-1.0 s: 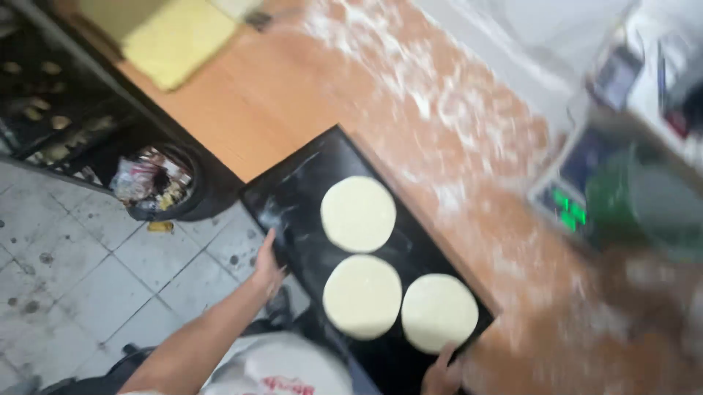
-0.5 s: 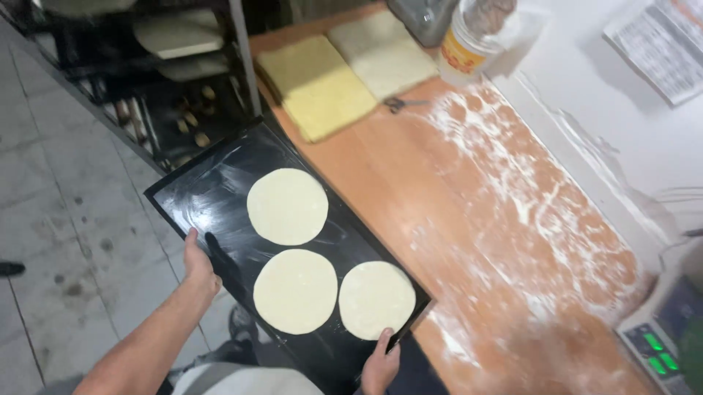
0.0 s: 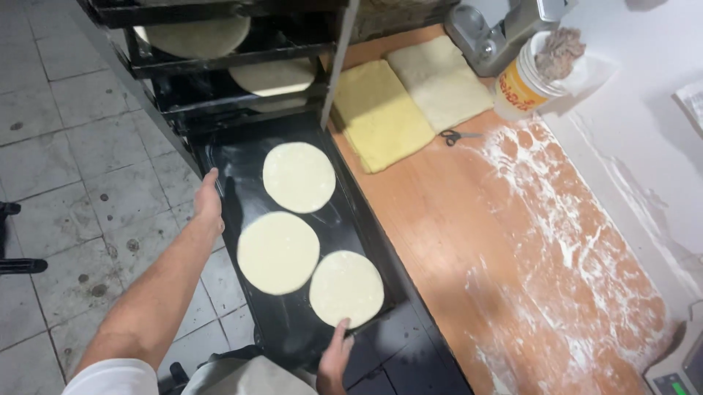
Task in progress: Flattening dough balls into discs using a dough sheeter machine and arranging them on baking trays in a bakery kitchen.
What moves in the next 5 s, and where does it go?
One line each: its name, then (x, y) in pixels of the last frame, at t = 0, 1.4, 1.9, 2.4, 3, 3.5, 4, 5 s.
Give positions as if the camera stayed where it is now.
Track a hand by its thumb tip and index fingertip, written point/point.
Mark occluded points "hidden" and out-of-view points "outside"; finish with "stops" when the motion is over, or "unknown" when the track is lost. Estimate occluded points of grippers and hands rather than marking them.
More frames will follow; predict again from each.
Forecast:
black baking tray with three dough discs: (291, 236) hidden hidden hidden (350, 162) stops
black baking tray with rows of dough squares: hidden hidden hidden hidden hidden hidden (322, 227) (337, 317)
right hand: (347, 319)/(345, 323) (361, 347)/(357, 348) outside outside outside (298, 288)/(297, 292) (329, 236)/(319, 238) outside

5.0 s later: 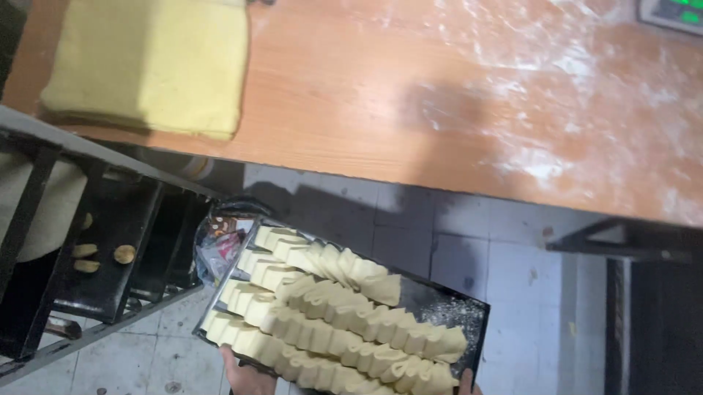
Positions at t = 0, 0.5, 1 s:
black baking tray with rows of dough squares: (343, 318) (368, 310) (352, 218)
left hand: (220, 362)/(251, 335) (238, 300)/(275, 284) (281, 226)/(290, 221)

